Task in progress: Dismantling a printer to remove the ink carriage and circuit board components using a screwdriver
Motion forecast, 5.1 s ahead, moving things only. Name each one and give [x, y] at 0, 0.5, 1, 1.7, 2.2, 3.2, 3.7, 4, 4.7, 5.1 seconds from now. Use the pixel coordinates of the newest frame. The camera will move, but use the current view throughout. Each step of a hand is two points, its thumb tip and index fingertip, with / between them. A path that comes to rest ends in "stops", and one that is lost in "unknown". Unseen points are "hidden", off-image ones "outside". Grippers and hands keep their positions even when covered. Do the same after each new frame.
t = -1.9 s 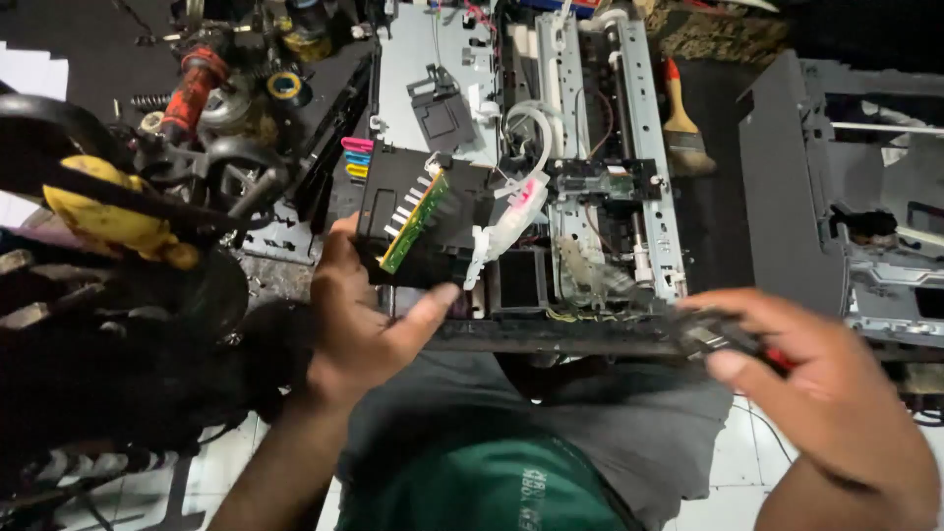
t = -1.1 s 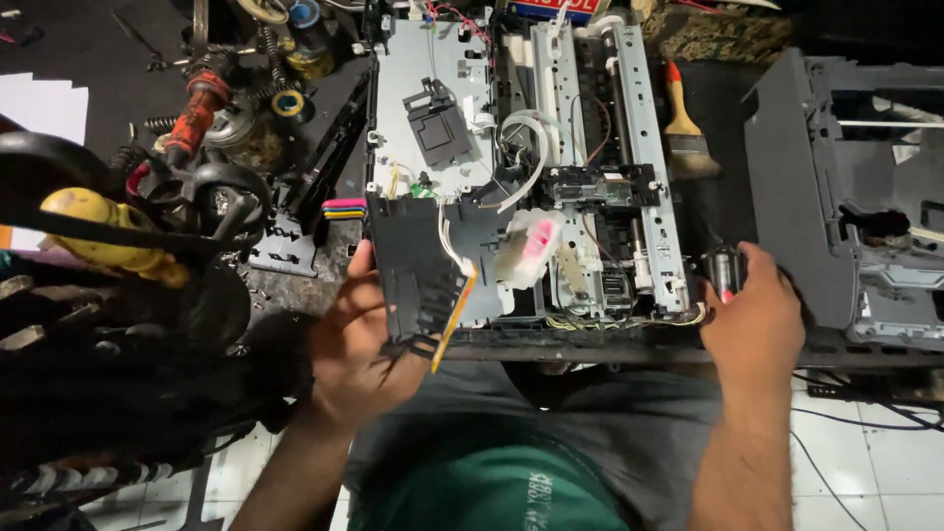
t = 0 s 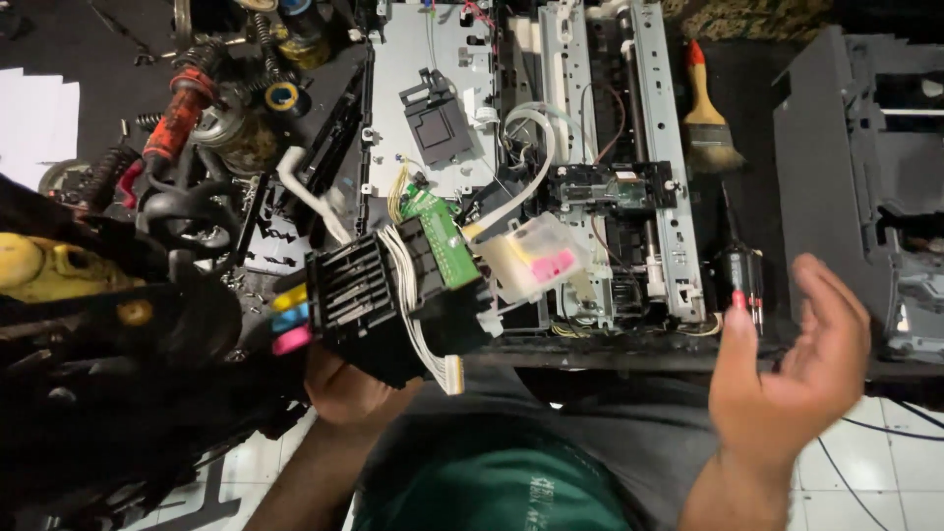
black ink carriage assembly with translucent dampers: [410, 298] [413, 306] [408, 335] [431, 342] [479, 330] [475, 304] [470, 301] [468, 303] [489, 294] [480, 290]
narrow green circuit board with white wires: [454, 375] [456, 388] [467, 392] [496, 406] [540, 395] [517, 371] [511, 369] [513, 371] [541, 382] [547, 356]
left hand: [382, 332]/[384, 343] [413, 392]/[424, 403] [411, 492]/[407, 491] [432, 426]/[426, 428] [471, 427]/[434, 363] [471, 362]/[419, 247] [459, 355]/[414, 243] [461, 354]/[415, 245] [500, 349]/[430, 245] [478, 349]/[432, 221]
right hand: [744, 306]/[804, 269] [430, 430]/[468, 370] [430, 410]/[455, 327] [450, 421]/[475, 315] [512, 412]/[502, 329] [528, 356]/[548, 331] [488, 407]/[545, 326] [484, 399]/[542, 321] [520, 387]/[536, 350] [523, 357]/[537, 341]

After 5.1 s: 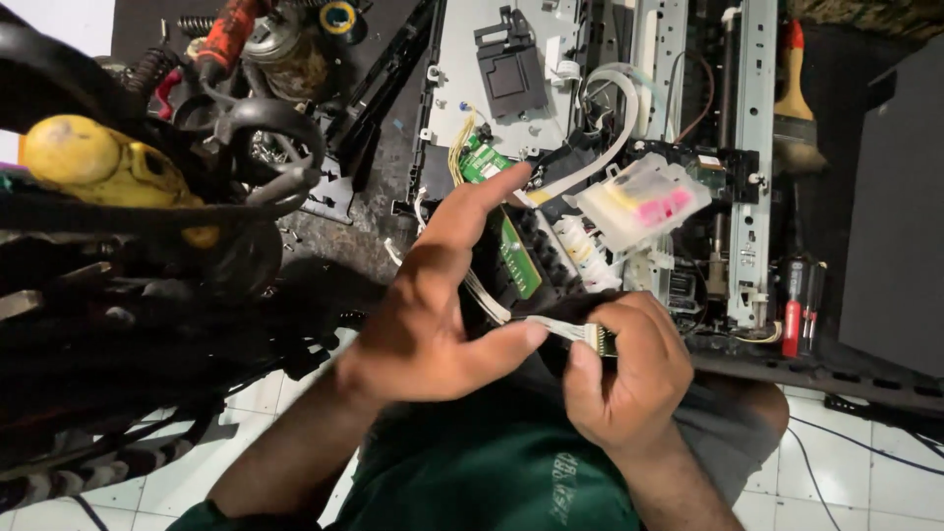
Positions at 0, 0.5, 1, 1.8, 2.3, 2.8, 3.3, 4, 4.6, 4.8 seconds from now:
black ink carriage assembly with translucent dampers: [549, 263] [535, 261] [532, 260] [541, 262] [547, 265] [549, 257] [543, 265] [540, 273] [521, 291] [525, 291]
narrow green circuit board with white wires: [605, 342] [603, 349] [610, 355] hidden hidden hidden hidden [609, 363] [561, 264] [573, 291]
left hand: [545, 326]/[517, 179] [523, 341]/[492, 159] [520, 338]/[493, 159] [533, 336]/[511, 177] [524, 322]/[520, 199] [527, 320]/[527, 193] [520, 330]/[531, 206] [516, 331]/[491, 232] [502, 358]/[469, 252] [501, 362]/[471, 257]
right hand: [583, 340]/[592, 324] [589, 338]/[580, 325] [558, 318]/[566, 330] [559, 309]/[576, 336] [545, 325]/[566, 325] [563, 308]/[572, 323] [573, 309]/[588, 314] [565, 347]/[554, 344] [544, 329]/[554, 320] [537, 354]/[567, 276]

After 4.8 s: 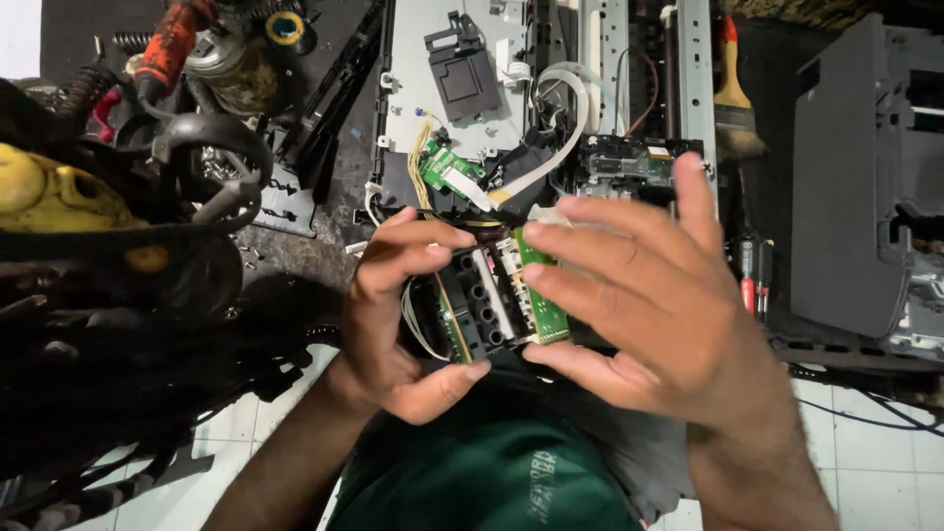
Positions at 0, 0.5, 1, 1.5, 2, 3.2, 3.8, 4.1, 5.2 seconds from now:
black ink carriage assembly with translucent dampers: [494, 292] [504, 286] [509, 282] [515, 272] [517, 277] [505, 285] [509, 282] [509, 283] [515, 273]
narrow green circuit board with white wires: [541, 288] [547, 280] [582, 305] [603, 359] [615, 319] [530, 280] [552, 276] [530, 271] [533, 266]
left hand: [476, 363]/[438, 263] [481, 356]/[439, 254] [493, 353]/[440, 246] [487, 345]/[427, 252] [487, 343]/[444, 247] [484, 349]/[441, 244] [481, 346]/[439, 244] [484, 347]/[439, 245] [493, 334]/[453, 209]
right hand: [512, 352]/[534, 274] [529, 349]/[532, 213] [532, 335]/[566, 240] [543, 383]/[643, 341] [566, 359]/[672, 314] [527, 337]/[505, 231] [541, 337]/[541, 226] [533, 346]/[510, 219] [549, 312]/[572, 254]

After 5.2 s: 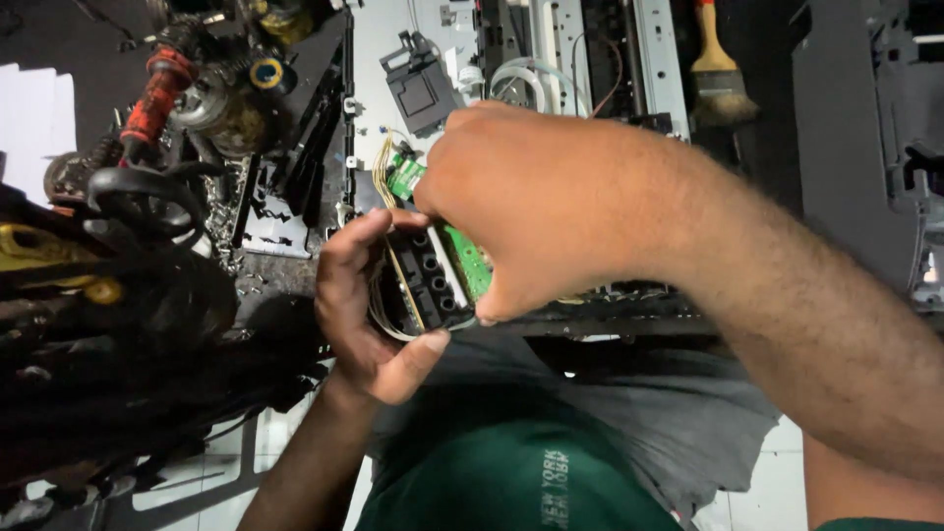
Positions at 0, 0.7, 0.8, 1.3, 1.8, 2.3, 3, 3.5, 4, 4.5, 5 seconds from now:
black ink carriage assembly with translucent dampers: [450, 271] [437, 263] [439, 265] [438, 262] [436, 256] [442, 256] [439, 252] [437, 253] [438, 262] [434, 277] [433, 267]
narrow green circuit board with white wires: [470, 263] [455, 257] [458, 259] [457, 253] [454, 247] [467, 256] [469, 257] [471, 265] [469, 277] [455, 284] [457, 269]
left hand: [432, 332]/[385, 219] [421, 329]/[376, 227] [423, 329]/[378, 228] [419, 324]/[381, 213] [420, 318]/[376, 214] [427, 318]/[383, 211] [427, 307]/[373, 198] [428, 306]/[370, 199] [426, 319]/[373, 207] [422, 336]/[359, 232] [422, 327]/[362, 221]
right hand: [493, 306]/[506, 247] [478, 308]/[406, 210] [481, 310]/[409, 213] [482, 317]/[417, 214] [477, 315]/[416, 208] [489, 321]/[427, 222] [496, 320]/[438, 224] [488, 321]/[439, 241] [487, 332]/[438, 252] [479, 330]/[419, 242] [476, 322]/[432, 226]

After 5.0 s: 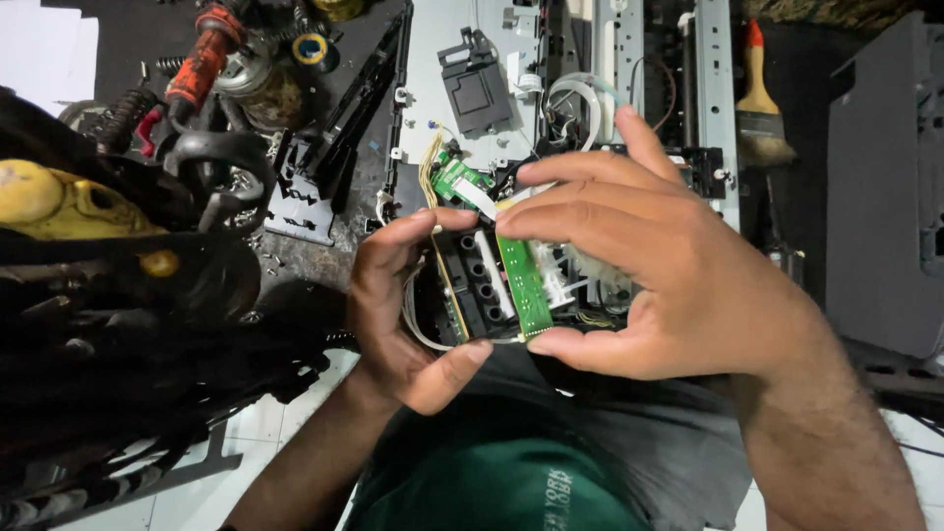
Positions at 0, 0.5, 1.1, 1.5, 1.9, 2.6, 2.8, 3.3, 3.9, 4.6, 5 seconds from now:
black ink carriage assembly with translucent dampers: [499, 277] [499, 288] [516, 302] [512, 304] [515, 302] [512, 302] [511, 303] [507, 311] [524, 320] stops
narrow green circuit board with white wires: [524, 283] [521, 291] [523, 307] [542, 307] [563, 330] [524, 311] [513, 312] [531, 308] [552, 315] [534, 322] [528, 323]
left hand: [477, 338]/[431, 220] [479, 353]/[429, 240] [495, 363]/[441, 281] [496, 365]/[439, 288] [493, 369]/[436, 293] [484, 367]/[438, 289] [487, 368]/[439, 289] [487, 372]/[438, 301] [509, 376]/[456, 322] [513, 387]/[465, 330] [506, 384]/[462, 322]
right hand: [531, 340]/[508, 235] [541, 364]/[500, 198] [515, 383]/[573, 343] [545, 366]/[581, 339] [542, 381]/[594, 367] [543, 364]/[557, 344] [550, 361]/[555, 332] [551, 366]/[564, 327] [570, 371]/[593, 332] [555, 375]/[573, 336] [542, 383]/[567, 344]

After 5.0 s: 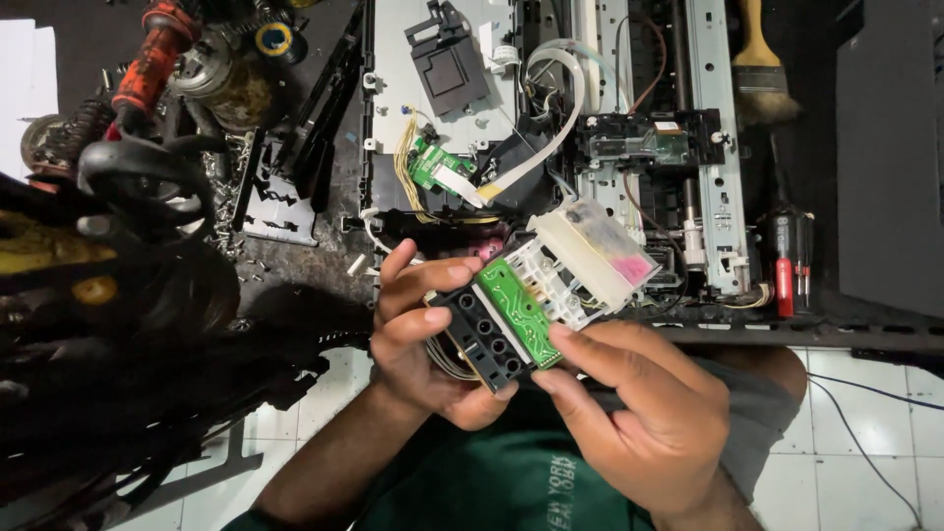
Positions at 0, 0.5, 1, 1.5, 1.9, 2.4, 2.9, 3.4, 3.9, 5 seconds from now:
black ink carriage assembly with translucent dampers: [516, 310] [513, 308] [507, 305] [511, 305] [515, 303] [511, 295] [509, 295] [504, 293] [491, 277] [492, 277]
narrow green circuit board with white wires: [519, 311] [516, 310] [508, 306] [512, 307] [513, 301] [511, 290] [512, 289] [507, 287] [491, 279] [492, 279]
left hand: [501, 376]/[447, 316] [496, 374]/[435, 312] [492, 376]/[428, 312] [497, 377]/[433, 313] [510, 374]/[428, 307] [503, 361]/[431, 304] [506, 367]/[435, 303] [495, 361]/[433, 284] [498, 341]/[412, 259] [502, 345]/[422, 259]
right hand: [538, 373]/[561, 330] [532, 369]/[558, 333] [544, 349]/[548, 318] [548, 351]/[544, 335] [550, 349]/[545, 332] [534, 348]/[536, 325] [534, 332]/[545, 339] [532, 325]/[540, 344] [519, 336]/[535, 309] [526, 323]/[547, 307]

